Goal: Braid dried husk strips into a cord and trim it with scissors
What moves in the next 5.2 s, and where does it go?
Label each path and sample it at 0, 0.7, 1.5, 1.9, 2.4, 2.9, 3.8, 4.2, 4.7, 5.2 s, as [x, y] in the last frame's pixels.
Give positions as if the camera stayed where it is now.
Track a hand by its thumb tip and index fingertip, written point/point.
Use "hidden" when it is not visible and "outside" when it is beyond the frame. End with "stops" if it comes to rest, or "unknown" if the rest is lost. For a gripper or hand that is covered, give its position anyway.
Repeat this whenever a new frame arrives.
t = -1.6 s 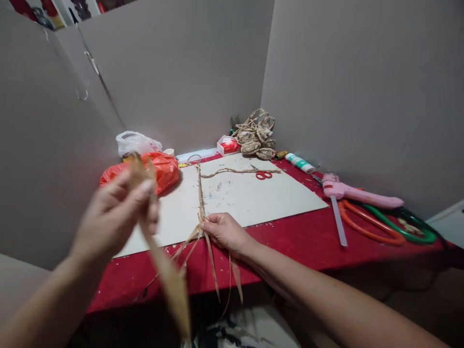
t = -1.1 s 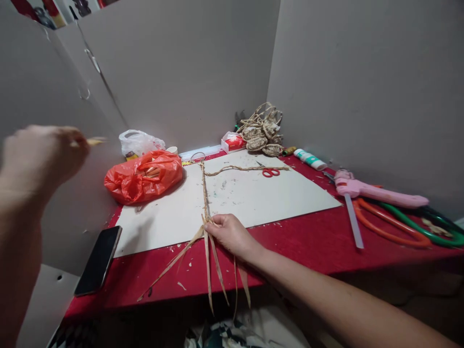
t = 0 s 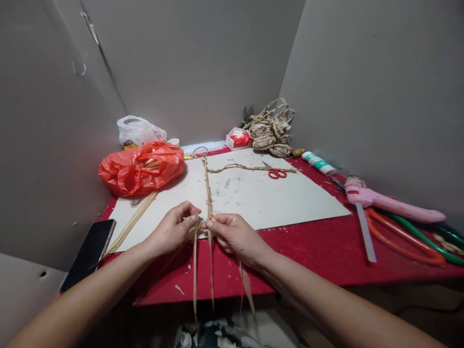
braided husk cord: [208, 190] [205, 191] [204, 193] [202, 190] [199, 192] [197, 195] [195, 200] [195, 195] [197, 197] [198, 199]
left hand: [203, 217]/[198, 220] [209, 224]/[204, 228] [210, 227]/[203, 229] [210, 218]/[201, 231] [209, 224]/[203, 234] [209, 227]/[204, 238] [211, 234]/[205, 240] [211, 231]/[207, 238] [200, 233]/[200, 243] [209, 263]/[208, 269]
right hand: [204, 220]/[211, 230] [204, 221]/[205, 232] [205, 222]/[212, 232] [204, 224]/[206, 232] [204, 226]/[203, 235] [208, 232]/[210, 239] [208, 278]/[224, 293] [202, 224]/[217, 239] [199, 227]/[213, 240] [202, 233]/[208, 242]

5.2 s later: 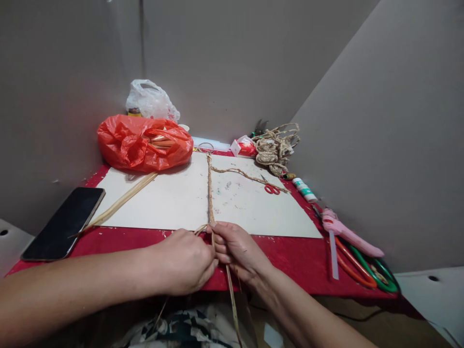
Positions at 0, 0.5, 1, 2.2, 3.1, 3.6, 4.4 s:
left hand: [210, 255]/[204, 260] [218, 217]/[214, 230] [217, 224]/[213, 235] [226, 222]/[219, 233] [205, 249]/[207, 247] [219, 217]/[218, 228] [227, 226]/[214, 234]
right hand: [208, 224]/[211, 234] [212, 222]/[215, 231] [215, 227]/[216, 239] [232, 217]/[230, 229] [215, 223]/[224, 239] [220, 225]/[222, 236] [220, 232]/[219, 244]

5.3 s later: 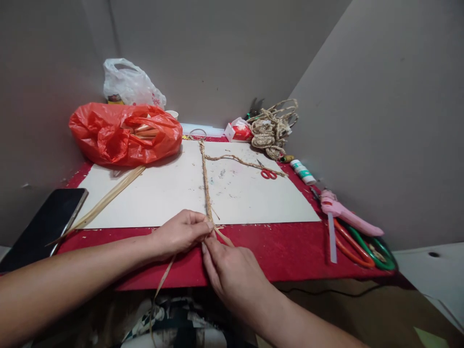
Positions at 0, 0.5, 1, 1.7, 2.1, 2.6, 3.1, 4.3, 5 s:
red-handled scissors: [266, 172] [266, 172] [266, 172] [266, 172] [266, 172] [266, 172] [266, 172] [263, 165] [283, 189]
left hand: [217, 224]/[205, 237] [219, 226]/[209, 238] [217, 230]/[216, 241] [206, 228]/[199, 241] [206, 259]/[204, 253] [212, 225]/[210, 241] [213, 226]/[204, 240] [214, 222]/[204, 236] [211, 222]/[202, 236]
right hand: [207, 252]/[201, 251] [212, 230]/[210, 235] [214, 232]/[217, 245] [209, 221]/[215, 240] [206, 223]/[211, 240] [208, 225]/[211, 240] [215, 232]/[214, 243] [270, 165]/[273, 168] [277, 190]/[288, 197]

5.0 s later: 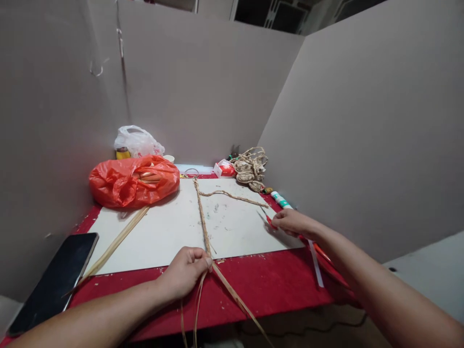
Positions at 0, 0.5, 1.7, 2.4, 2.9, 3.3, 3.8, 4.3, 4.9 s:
braided husk cord: [202, 217] [202, 213] [204, 209] [205, 205] [206, 206] [206, 211] [206, 213] [206, 210] [207, 214]
red-handled scissors: [270, 221] [232, 244] [203, 239] [201, 238] [207, 229] [210, 240] [212, 243] [217, 231] [212, 223]
left hand: [216, 258]/[209, 272] [212, 251]/[203, 261] [199, 245]/[190, 249] [199, 242]/[189, 247] [200, 243]/[195, 252] [207, 250]/[198, 265] [204, 254]/[196, 268] [205, 247]/[196, 262] [207, 253]/[195, 266]
right hand: [266, 223]/[276, 229] [235, 250]/[238, 258] [207, 252]/[211, 247] [202, 247]/[207, 248] [209, 235]/[218, 242] [218, 247]/[224, 246] [219, 248]/[224, 254] [223, 236]/[230, 241] [219, 225]/[221, 230]

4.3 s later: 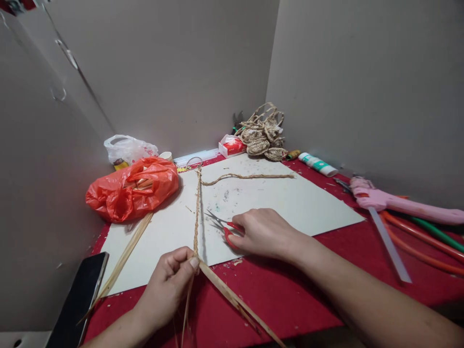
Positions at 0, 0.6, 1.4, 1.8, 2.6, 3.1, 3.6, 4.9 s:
braided husk cord: [197, 210] [200, 215] [198, 217] [196, 215] [200, 211] [184, 204] [186, 202] [201, 196]
red-handled scissors: [225, 227] [218, 219] [210, 211] [221, 205] [218, 212] [217, 215] [214, 213] [211, 222]
left hand: [200, 257]/[194, 276] [205, 263]/[195, 281] [207, 268]/[198, 286] [204, 264]/[198, 283] [203, 259]/[199, 278] [184, 248]/[183, 265] [188, 249]/[190, 265] [201, 238]/[207, 251]
right hand: [231, 233]/[242, 236] [224, 221]/[231, 225] [212, 214]/[223, 212] [223, 211]/[234, 213] [223, 214]/[229, 217] [223, 222]/[229, 216] [216, 226]/[224, 218] [195, 161]/[198, 159]

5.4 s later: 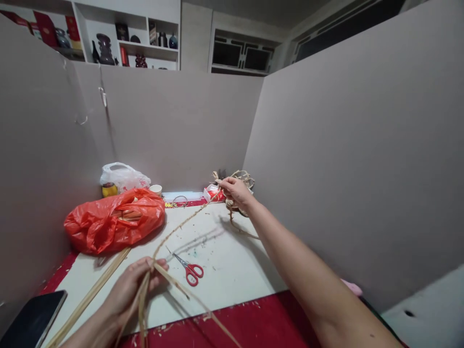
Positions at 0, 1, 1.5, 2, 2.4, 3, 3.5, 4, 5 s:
braided husk cord: [188, 218] [197, 208] [219, 232] [218, 226] [200, 231] [204, 211] [206, 224] [209, 215] [212, 232]
left hand: [156, 263]/[157, 263] [142, 254]/[137, 254] [192, 248]/[189, 256] [197, 246]/[193, 256] [199, 242]/[203, 251] [201, 227]/[205, 236] [202, 234]/[204, 243] [202, 241]/[208, 247] [203, 253]/[208, 251]
right hand: [216, 182]/[223, 187] [239, 164]/[244, 172] [213, 209]/[216, 217] [208, 242]/[201, 237] [205, 230]/[204, 232] [210, 224]/[210, 224] [207, 227]/[205, 232] [210, 241]/[213, 246] [203, 241]/[205, 245]

